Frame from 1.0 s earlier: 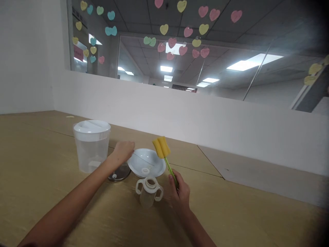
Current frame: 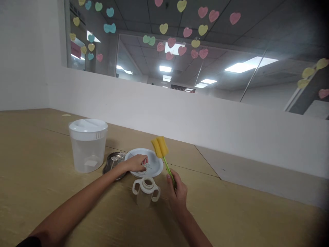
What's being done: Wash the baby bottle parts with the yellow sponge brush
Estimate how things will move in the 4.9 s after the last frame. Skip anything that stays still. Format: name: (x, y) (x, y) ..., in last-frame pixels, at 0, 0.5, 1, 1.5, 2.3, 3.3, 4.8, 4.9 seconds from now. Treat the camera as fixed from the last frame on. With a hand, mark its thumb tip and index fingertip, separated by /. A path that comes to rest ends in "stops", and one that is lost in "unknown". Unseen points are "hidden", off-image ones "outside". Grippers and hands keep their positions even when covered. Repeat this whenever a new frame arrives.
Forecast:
yellow sponge brush with green handle: (165, 161) (160, 164) (163, 161) (173, 159) (173, 159) (171, 160) (167, 161) (167, 161)
small clear bottle cap: (146, 165) (145, 142) (147, 137) (121, 158) (119, 171) hidden hidden hidden
white screw ring: (142, 169) (142, 169) (142, 169) (142, 169) (142, 169) (141, 168) (118, 166) (118, 167)
left hand: (145, 170)/(147, 164) (149, 148)/(150, 144) (149, 141)/(147, 136) (116, 160)/(121, 157) (122, 167)/(123, 162) (143, 171)/(146, 166) (121, 167)/(121, 163) (120, 170)/(121, 166)
right hand: (169, 176)/(166, 171) (165, 179)/(161, 173) (166, 176)/(162, 171) (174, 172)/(171, 168) (173, 171)/(171, 168) (173, 173)/(170, 169) (170, 174)/(166, 169) (170, 174)/(166, 169)

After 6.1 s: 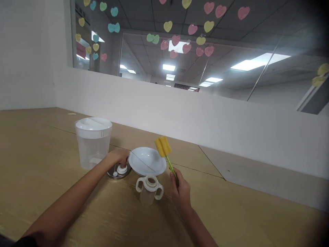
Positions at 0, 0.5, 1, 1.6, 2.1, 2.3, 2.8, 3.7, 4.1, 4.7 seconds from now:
yellow sponge brush with green handle: (168, 161) (170, 160) (170, 159) (164, 162) (159, 168) (159, 168) (160, 170) (175, 162) (184, 160) (182, 160)
baby bottle with white handles: (149, 190) (149, 190) (151, 193) (142, 146) (142, 145) (151, 154) (151, 160) (141, 143) (141, 143) (153, 181)
left hand: (123, 167)/(125, 165) (150, 179)/(153, 164) (151, 199)/(155, 184) (147, 156)/(151, 143) (150, 152)/(155, 150) (154, 161)/(162, 158) (150, 165)/(160, 156) (146, 146)/(153, 142) (147, 150)/(150, 147) (160, 185)/(164, 161)
right hand: (171, 174)/(168, 170) (173, 174)/(169, 169) (173, 173)/(170, 170) (170, 177)/(166, 169) (166, 179)/(162, 171) (167, 178)/(164, 174) (166, 180)/(165, 178) (193, 168)/(192, 174) (197, 170)/(195, 176) (197, 170)/(193, 175)

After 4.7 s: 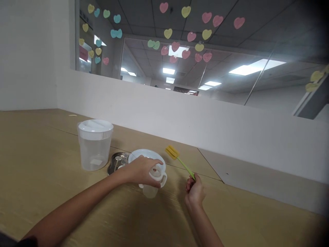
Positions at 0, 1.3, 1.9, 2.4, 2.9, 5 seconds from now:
yellow sponge brush with green handle: (181, 162) (178, 165) (168, 174) (166, 175) (167, 173) (166, 173)
baby bottle with white handles: (152, 183) (147, 188) stops
left hand: (160, 186)/(163, 163) (155, 168)/(153, 158) (135, 158)/(133, 152) (134, 159)/(132, 153) (132, 159)/(131, 154) (131, 162)/(132, 155)
right hand: (195, 172)/(192, 177) (187, 170)/(186, 176) (172, 180)/(170, 179) (171, 183)/(169, 183) (168, 179)/(170, 186) (168, 178)/(169, 186)

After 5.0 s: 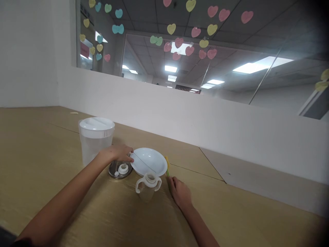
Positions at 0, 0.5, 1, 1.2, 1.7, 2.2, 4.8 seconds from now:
thin wire straw brush: (144, 163) (144, 163) (144, 163) (144, 163) (144, 163) (143, 161) (161, 156)
left hand: (133, 161)/(134, 154) (131, 161)/(132, 155) (129, 155)/(130, 154) (128, 155)/(129, 154) (129, 155)/(129, 154) (128, 156)/(128, 153) (125, 154)/(125, 154)
right hand: (170, 178)/(171, 185) (172, 176)/(172, 186) (172, 176)/(171, 187) (174, 173)/(172, 177) (151, 160)/(150, 154) (151, 163)/(149, 159) (186, 174)/(172, 164)

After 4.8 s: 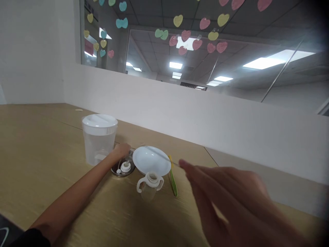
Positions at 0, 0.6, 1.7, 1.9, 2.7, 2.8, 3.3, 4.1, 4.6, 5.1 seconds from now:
thin wire straw brush: (169, 160) (193, 141) (191, 141) (191, 142) (193, 142) (192, 142) (167, 136) (153, 147) (155, 144) (165, 133)
clear nipple with weighted straw: (120, 164) (120, 164) (121, 159) (121, 159) (121, 155) (120, 155) (141, 143) (150, 147) (151, 146) (157, 146)
left hand: (128, 152)/(128, 152) (132, 149)/(130, 149) (124, 157)/(123, 157) (122, 157)/(124, 157) (121, 154)/(128, 148) (121, 154)/(129, 147) (143, 144)/(151, 128) (152, 150)/(158, 125) (157, 147)/(157, 132) (158, 148)/(155, 153)
right hand: (194, 179)/(178, 167) (202, 149)/(191, 142) (200, 149)/(190, 142) (201, 148)/(190, 142) (202, 149)/(191, 143) (199, 149)/(190, 143) (172, 143)/(166, 139) (155, 148)/(148, 148) (157, 144)/(151, 145) (165, 135)/(164, 133)

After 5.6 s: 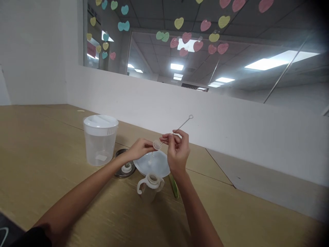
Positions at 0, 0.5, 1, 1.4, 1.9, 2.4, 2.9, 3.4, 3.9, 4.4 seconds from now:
thin wire straw brush: (175, 131) (179, 134) (172, 131) (168, 135) (168, 140) (157, 141) (170, 139) (166, 139) (163, 140) (167, 136)
clear nipple with weighted straw: (156, 146) (157, 146) (156, 146) (156, 146) (157, 147) (154, 144) (158, 143) (156, 144) (157, 144) (160, 141)
left hand: (157, 149)/(153, 154) (158, 150)/(157, 154) (157, 149)/(157, 152) (157, 149)/(158, 153) (157, 150)/(156, 153) (157, 146)/(158, 151) (159, 146)/(159, 149) (159, 145)/(161, 145) (159, 146)/(160, 149) (162, 143)/(161, 146)
right hand: (171, 134)/(173, 132) (172, 136)/(174, 134) (167, 135)/(168, 133) (164, 137)/(164, 140) (170, 136)/(165, 135) (158, 140)/(153, 139) (174, 136)/(168, 134) (168, 137)/(162, 133) (164, 138)/(159, 135) (167, 137)/(161, 134)

